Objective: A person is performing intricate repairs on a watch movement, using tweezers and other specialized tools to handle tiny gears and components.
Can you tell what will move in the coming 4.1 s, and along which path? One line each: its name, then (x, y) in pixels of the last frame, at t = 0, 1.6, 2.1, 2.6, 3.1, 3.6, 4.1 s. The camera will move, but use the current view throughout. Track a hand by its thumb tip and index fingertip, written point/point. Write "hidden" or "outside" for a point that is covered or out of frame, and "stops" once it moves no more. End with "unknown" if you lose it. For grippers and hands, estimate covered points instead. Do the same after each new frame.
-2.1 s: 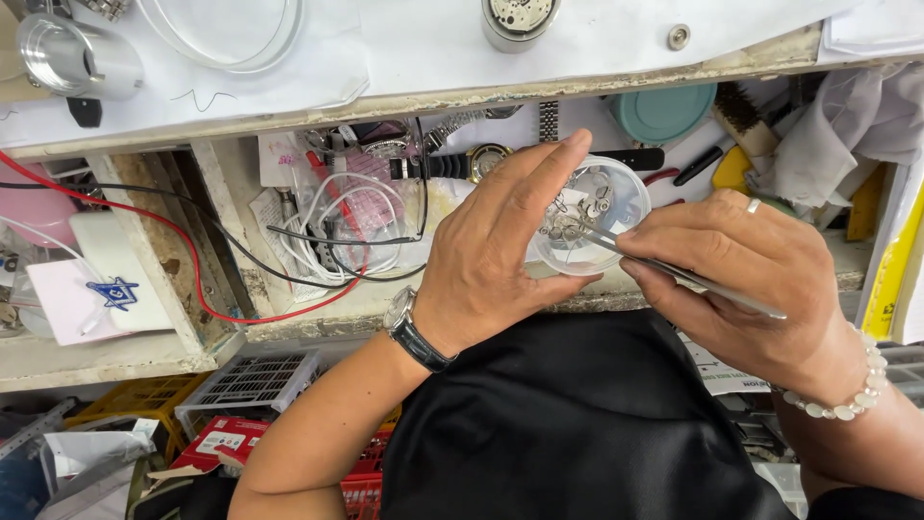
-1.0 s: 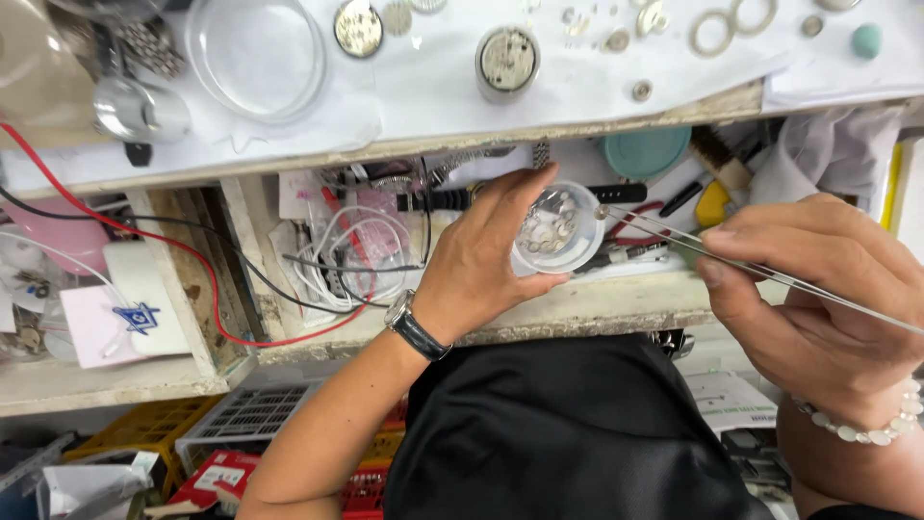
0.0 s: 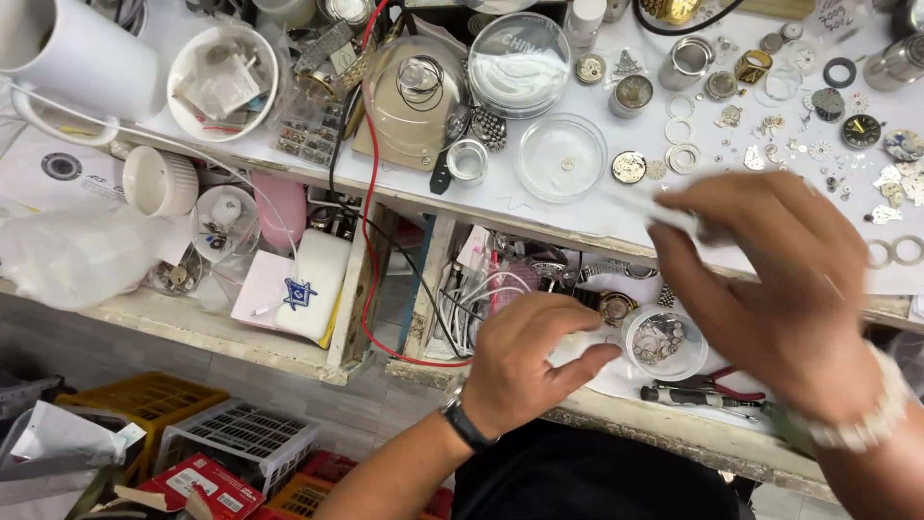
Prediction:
steel tweezers: (671, 217) (494, 187) (488, 192) stops
small wooden-handled brush: hidden hidden (633, 100) (603, 121) (600, 128) (606, 126) (608, 118)
left hand: (622, 353)/(599, 321) (533, 172)/(522, 159) (527, 184)/(516, 167) stops

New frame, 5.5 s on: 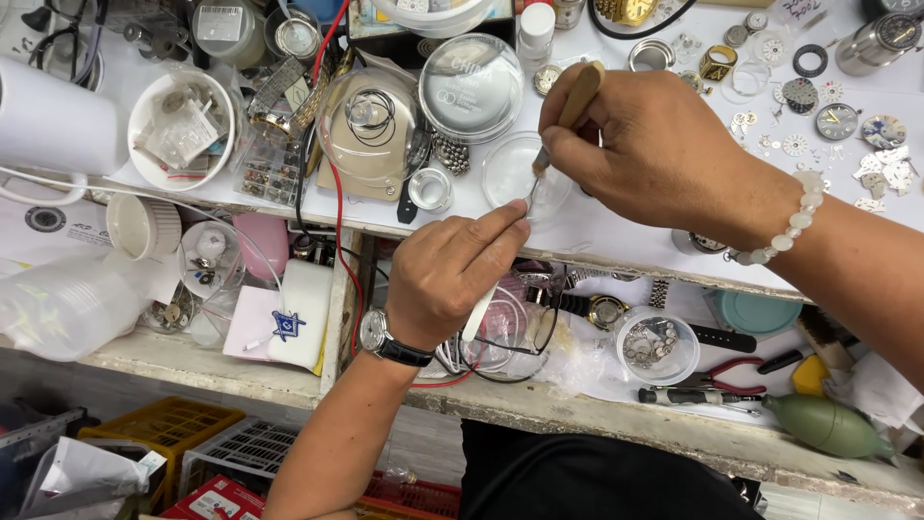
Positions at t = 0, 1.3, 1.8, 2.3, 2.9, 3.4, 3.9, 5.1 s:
steel tweezers: (498, 274) (446, 238) (505, 280) (505, 298) (629, 337) (622, 349) (570, 339) (556, 282)
small round watch gear: (536, 178) hidden (537, 182) (541, 191) (676, 238) (666, 248) (643, 235) (643, 235)
small wooden-handled brush: (569, 116) (588, 143) (574, 121) (622, 141) outside hidden hidden hidden
green rubber air blower: (826, 426) (826, 426) (826, 426) (826, 426) (826, 426) (826, 426) (826, 426) outside
left hand: (509, 229)/(523, 226) (488, 226)/(472, 208) (517, 241)/(528, 242) (519, 261)/(532, 264) (646, 303)/(660, 308) (640, 332)/(653, 318) (599, 317)/(597, 301) (595, 273)/(591, 257)
right hand: (562, 140)/(560, 148) (561, 162)/(564, 155) (556, 139)/(556, 151) (581, 159)/(600, 172) outside unknown

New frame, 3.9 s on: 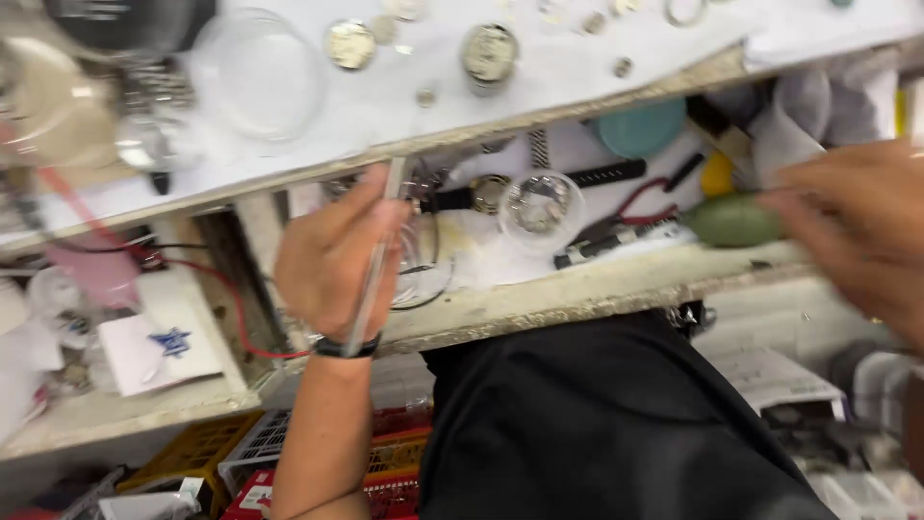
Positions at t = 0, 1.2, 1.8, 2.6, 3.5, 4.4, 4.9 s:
steel tweezers: (377, 260) (310, 207) (309, 206) (330, 207) (361, 206) (394, 189) (438, 231)
small round watch gear: (426, 97) (426, 97) (423, 111) (438, 108) (469, 111) (503, 96) (507, 95)
green rubber air blower: (736, 220) (844, 117) (547, 54) hidden (550, 26) (551, 11) outside
left hand: (401, 223)/(393, 204) (350, 178)/(333, 161) (348, 179)/(330, 159) (369, 177)/(351, 163) (403, 170)/(387, 159) (442, 160)/(422, 147) (464, 188)/(462, 189)
right hand: (726, 227)/(726, 202) outside/(832, 40) (504, 115)/(483, 18) unknown

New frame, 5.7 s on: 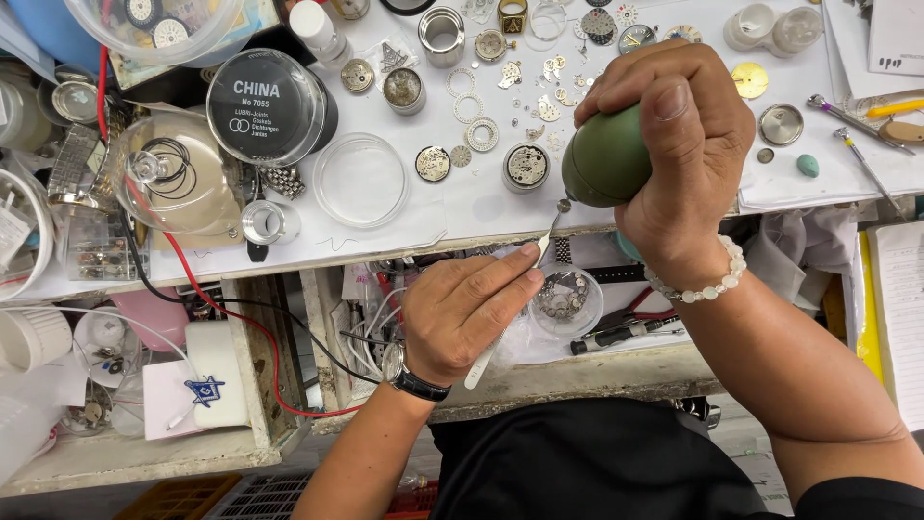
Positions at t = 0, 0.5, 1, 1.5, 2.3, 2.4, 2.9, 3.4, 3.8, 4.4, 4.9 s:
steel tweezers: (511, 305) (515, 300) (539, 252) (541, 252) (545, 268) (547, 267) (545, 264) (545, 258) (541, 259) (458, 266) (458, 264)
green rubber air blower: (614, 153) (619, 171) (628, 149) (618, 164) (620, 179) (621, 171) (626, 180) (636, 172) (634, 157) (649, 186) (641, 186)
left hand: (532, 274)/(537, 276) (531, 274)/(538, 278) (537, 275)/(539, 280) (537, 282)/(541, 283) (539, 280)/(547, 284) (539, 278)/(547, 285) (538, 276)/(544, 283) (539, 274)/(544, 281) (539, 280)/(543, 283) (488, 252)/(478, 246) (488, 251)/(478, 244)
right hand: (670, 88)/(611, 109) (691, 94)/(623, 139) (701, 70)/(633, 110) (682, 88)/(612, 119) (702, 87)/(613, 136) (702, 87)/(601, 131) (720, 84)/(619, 134) (736, 73)/(635, 118) (746, 83)/(634, 107) (788, 135)/(658, 139) (765, 133)/(648, 140)

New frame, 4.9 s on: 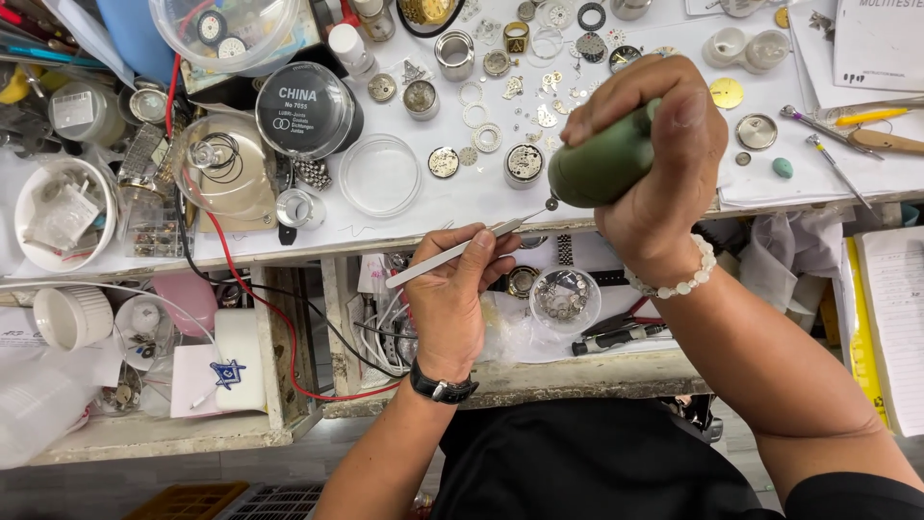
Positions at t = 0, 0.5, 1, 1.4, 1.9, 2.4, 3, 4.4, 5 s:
steel tweezers: (462, 250) (477, 265) (526, 282) (511, 293) (651, 362) (753, 279) (700, 273) (648, 279) (680, 269)
green rubber air blower: (605, 157) (621, 162) (621, 150) (716, 308) (725, 303) stops
small round metal watch barrel: hidden hidden hidden (638, 197) (638, 197) (638, 197) (638, 197) (527, 270) (537, 274)
left hand: (489, 238)/(481, 233) (505, 259)/(501, 247) (542, 261)/(545, 264) (530, 272)/(532, 272) (629, 350)/(604, 346) (562, 248)/(540, 221) (554, 243)/(539, 224) (517, 273)/(528, 253) (521, 278)/(534, 258)
right hand: (687, 102)/(613, 123) (708, 84)/(625, 123) (708, 81)/(628, 110) (664, 309)/(696, 294) (646, 389)/(627, 319) (719, 263)/(740, 239) (683, 244)/(676, 237) (615, 254)/(622, 250) (646, 271)/(645, 258)

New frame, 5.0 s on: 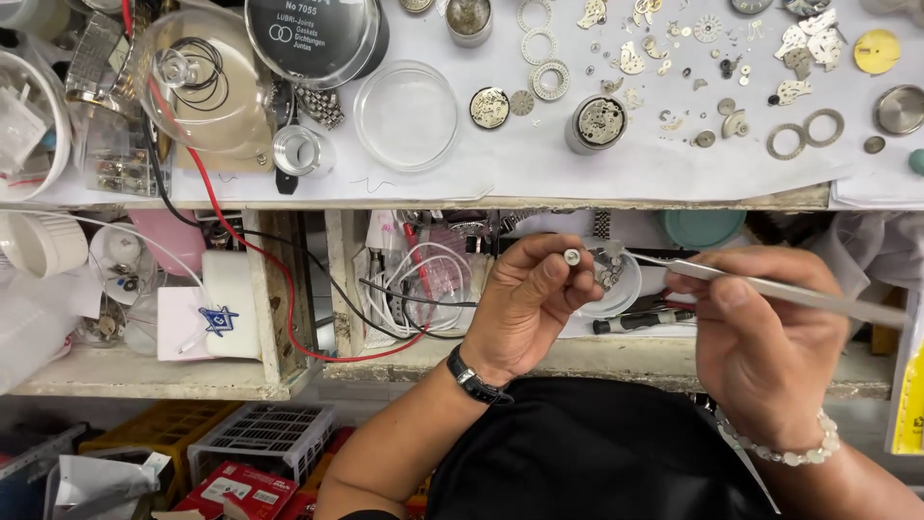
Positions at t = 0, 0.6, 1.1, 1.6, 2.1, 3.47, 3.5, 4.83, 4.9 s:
steel tweezers: (765, 286) (719, 281) (733, 323) (677, 306) (649, 299) (657, 308) stops
small round metal watch barrel: (572, 257) (583, 270) (577, 261) (582, 272) (588, 271) (592, 281) stops
left hand: (559, 267)/(576, 244) (572, 281)/(585, 258) (570, 270)/(571, 250) (584, 278)/(584, 266) (590, 284)/(585, 266) (604, 287)/(598, 259) (600, 286)/(595, 261) (588, 285)/(585, 271) (592, 289)/(589, 275)
right hand: (720, 283)/(719, 264) (688, 286)/(684, 270) (704, 368)/(716, 280) (667, 318)/(675, 287) (622, 297)/(622, 275) (623, 296)/(625, 275) (627, 300)/(627, 275) (636, 300)/(645, 284) (634, 300)/(644, 283)

